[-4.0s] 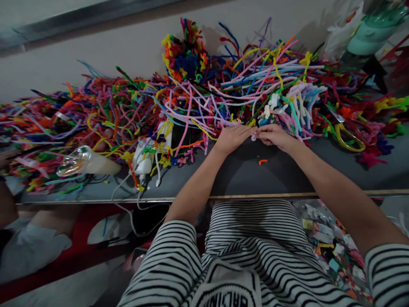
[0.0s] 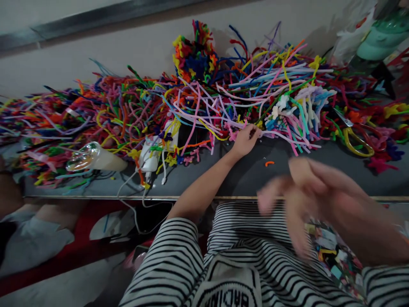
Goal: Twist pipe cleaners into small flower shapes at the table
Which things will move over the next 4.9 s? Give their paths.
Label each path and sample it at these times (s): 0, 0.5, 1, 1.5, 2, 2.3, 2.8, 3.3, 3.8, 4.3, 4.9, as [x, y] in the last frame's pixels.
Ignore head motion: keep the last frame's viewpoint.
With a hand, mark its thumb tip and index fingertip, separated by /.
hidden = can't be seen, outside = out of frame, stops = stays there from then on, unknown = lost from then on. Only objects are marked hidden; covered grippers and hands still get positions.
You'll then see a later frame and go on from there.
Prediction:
left hand: [259, 129]/[257, 133] [261, 127]/[257, 132] [261, 126]/[257, 133] [263, 126]/[257, 133] [263, 129]/[261, 132] [257, 123]/[255, 128] [265, 130]/[261, 133] [263, 132]/[265, 129] [262, 130]/[263, 123] [253, 130]/[261, 127] [257, 139]/[263, 138]
right hand: [307, 163]/[296, 187] [260, 133]/[266, 135] [270, 122]/[271, 134] [263, 125]/[266, 135] [257, 132]/[261, 143] [262, 130]/[261, 135] [271, 120]/[270, 121] [263, 132]/[260, 134] [261, 128]/[260, 134] [260, 133]/[261, 138] [260, 142]/[262, 145]

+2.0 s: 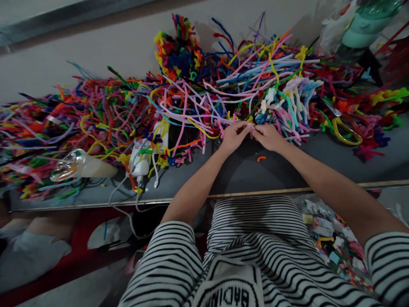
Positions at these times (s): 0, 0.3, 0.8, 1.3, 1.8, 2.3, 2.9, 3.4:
light pink pipe cleaner: [252, 128] [248, 126] [253, 126] [252, 127] [251, 123] [252, 130] [253, 136] [253, 136]
left hand: [253, 124]/[252, 127] [246, 118]/[246, 124] [255, 125]/[251, 128] [252, 128]/[255, 124] [251, 125]/[252, 118] [243, 126]/[251, 123] [248, 134]/[253, 133] [247, 133]/[253, 134]
right hand: [246, 128]/[252, 139] [253, 126]/[252, 131] [260, 115]/[260, 116] [253, 127]/[250, 129] [250, 124]/[250, 130] [249, 128]/[252, 133] [250, 137]/[253, 141] [250, 138]/[253, 140]

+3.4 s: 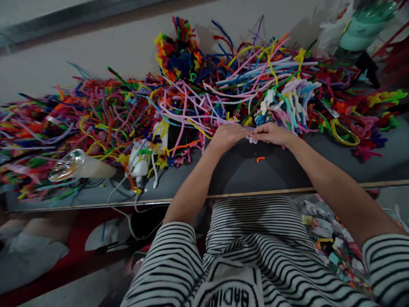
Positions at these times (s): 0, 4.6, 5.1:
left hand: [246, 134]/[252, 135] [258, 102]/[263, 105] [244, 135]/[250, 133]

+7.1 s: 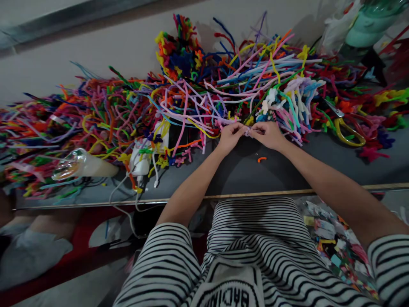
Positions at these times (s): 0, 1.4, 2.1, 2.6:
left hand: [249, 126]/[246, 132] [247, 135]/[252, 135] [250, 131]/[245, 137] [247, 129]/[245, 136]

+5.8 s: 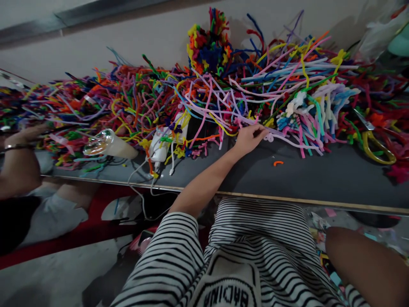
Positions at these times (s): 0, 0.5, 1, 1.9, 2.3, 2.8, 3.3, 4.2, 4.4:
light pink pipe cleaner: [270, 135] [270, 135] [270, 134] [268, 132] [270, 135] [269, 131] [270, 126] [272, 132] [274, 135]
left hand: [268, 130]/[265, 134] [268, 131]/[265, 135] [267, 128]/[264, 132] [270, 131]/[266, 133] [272, 135]/[269, 135] [270, 133]/[272, 125] [271, 129]/[273, 122] [264, 128]/[271, 124] [264, 131]/[272, 129]

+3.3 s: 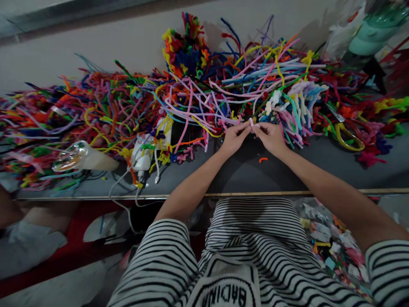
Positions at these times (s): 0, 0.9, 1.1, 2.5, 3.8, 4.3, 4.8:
light pink pipe cleaner: [252, 125] [254, 131] [256, 133] [255, 136] [253, 131] [253, 135] [255, 130]
left hand: [252, 127]/[254, 121] [246, 128]/[253, 123] [246, 130]/[254, 128] [248, 136]/[251, 132] [249, 127]/[251, 129] [252, 133]/[250, 131] [252, 125]/[251, 131]
right hand: [252, 126]/[251, 130] [253, 131]/[257, 135] [253, 133]/[257, 137] [253, 139]/[255, 142] [253, 130]/[257, 135] [249, 135]/[256, 140] [253, 129]/[260, 136]

